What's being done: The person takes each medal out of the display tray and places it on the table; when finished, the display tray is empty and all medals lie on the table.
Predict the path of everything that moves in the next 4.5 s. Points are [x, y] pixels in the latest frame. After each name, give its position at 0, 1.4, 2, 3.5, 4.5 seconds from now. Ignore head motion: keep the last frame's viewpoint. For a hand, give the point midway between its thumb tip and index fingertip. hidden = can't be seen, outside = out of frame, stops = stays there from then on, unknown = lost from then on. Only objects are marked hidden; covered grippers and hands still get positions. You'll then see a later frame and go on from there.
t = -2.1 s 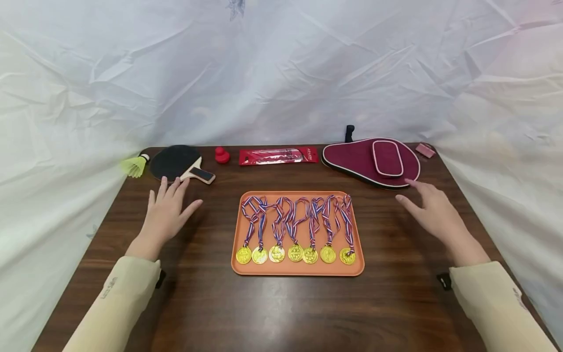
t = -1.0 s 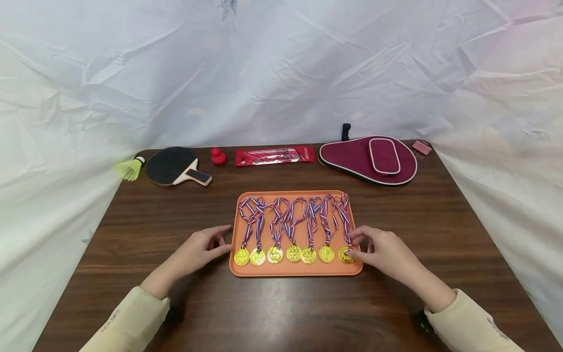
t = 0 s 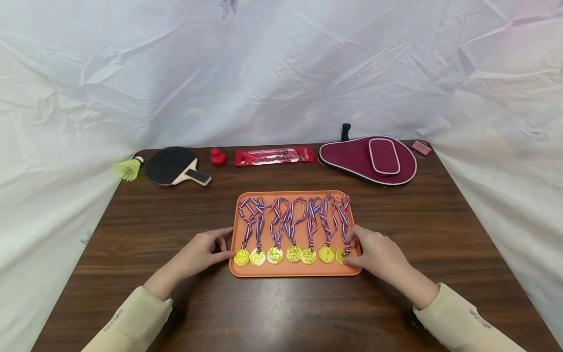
gold medal with striped ribbon: [342, 255] [346, 254] [347, 251] [379, 228] [379, 238]
right hand: [349, 254] [350, 255] [353, 250] [387, 225] [387, 236]

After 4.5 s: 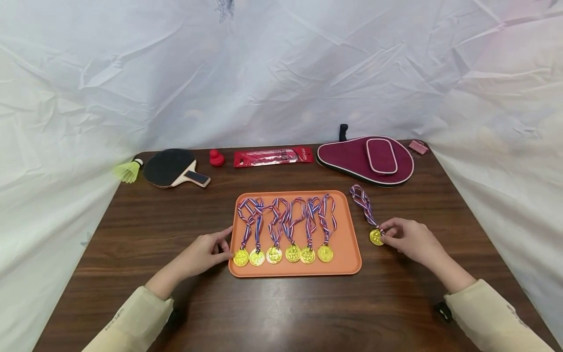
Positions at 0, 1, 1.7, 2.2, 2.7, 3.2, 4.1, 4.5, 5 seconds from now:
gold medal with striped ribbon: [325, 253] [325, 253] [325, 253] [324, 253] [323, 253] [324, 253] [337, 235] [355, 220] [390, 212]
right hand: [385, 235] [372, 231] [336, 253] [332, 254] [330, 256] [332, 256] [347, 236] [366, 222] [403, 214]

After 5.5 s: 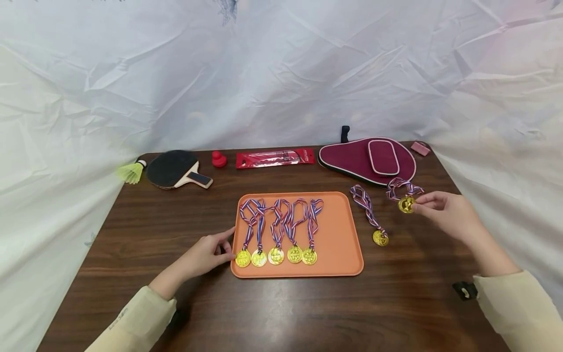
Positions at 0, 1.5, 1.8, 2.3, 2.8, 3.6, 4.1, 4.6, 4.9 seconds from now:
gold medal with striped ribbon: [407, 204] [403, 237] stops
right hand: [420, 208] [414, 239] [416, 234] [391, 225] [340, 245] [316, 256] stops

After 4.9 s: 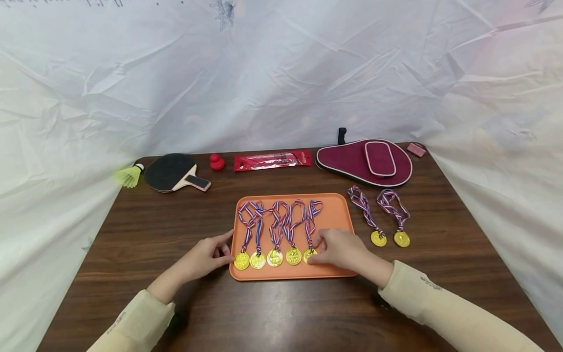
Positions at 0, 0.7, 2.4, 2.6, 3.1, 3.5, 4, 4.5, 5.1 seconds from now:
gold medal with striped ribbon: [311, 256] [311, 256] [313, 252] [316, 246] [339, 226] [367, 212] [404, 202] [425, 203] [430, 220]
right hand: [314, 257] [315, 259] [319, 255] [323, 247] [348, 228] [378, 215] [415, 205] [438, 204] [443, 221]

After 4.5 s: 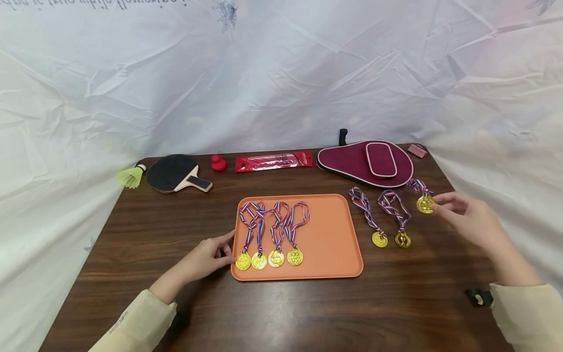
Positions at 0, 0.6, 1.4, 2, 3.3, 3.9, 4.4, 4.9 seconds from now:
gold medal with striped ribbon: [426, 203] [432, 221] [430, 236] stops
right hand: [439, 205] [444, 221] [442, 237] [442, 239] [367, 217] [351, 212] stops

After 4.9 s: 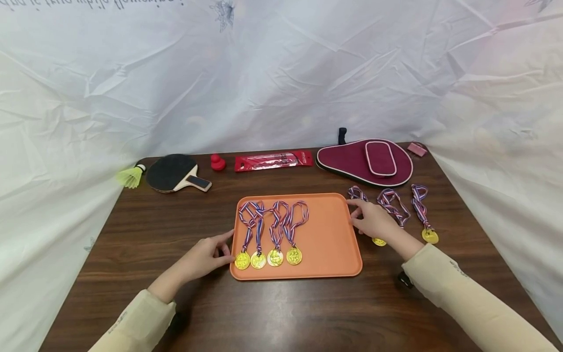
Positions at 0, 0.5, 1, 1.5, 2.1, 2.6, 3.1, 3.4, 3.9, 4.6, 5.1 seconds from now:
gold medal with striped ribbon: [294, 255] [294, 255] [294, 255] [294, 255] [294, 256] [294, 255] [294, 257] [295, 258] [294, 259] [290, 245] [251, 216]
left hand: [235, 246] [248, 241] [278, 251] [293, 254] [298, 256] [300, 259] [300, 259] [296, 259] [297, 260] [294, 243] [253, 212]

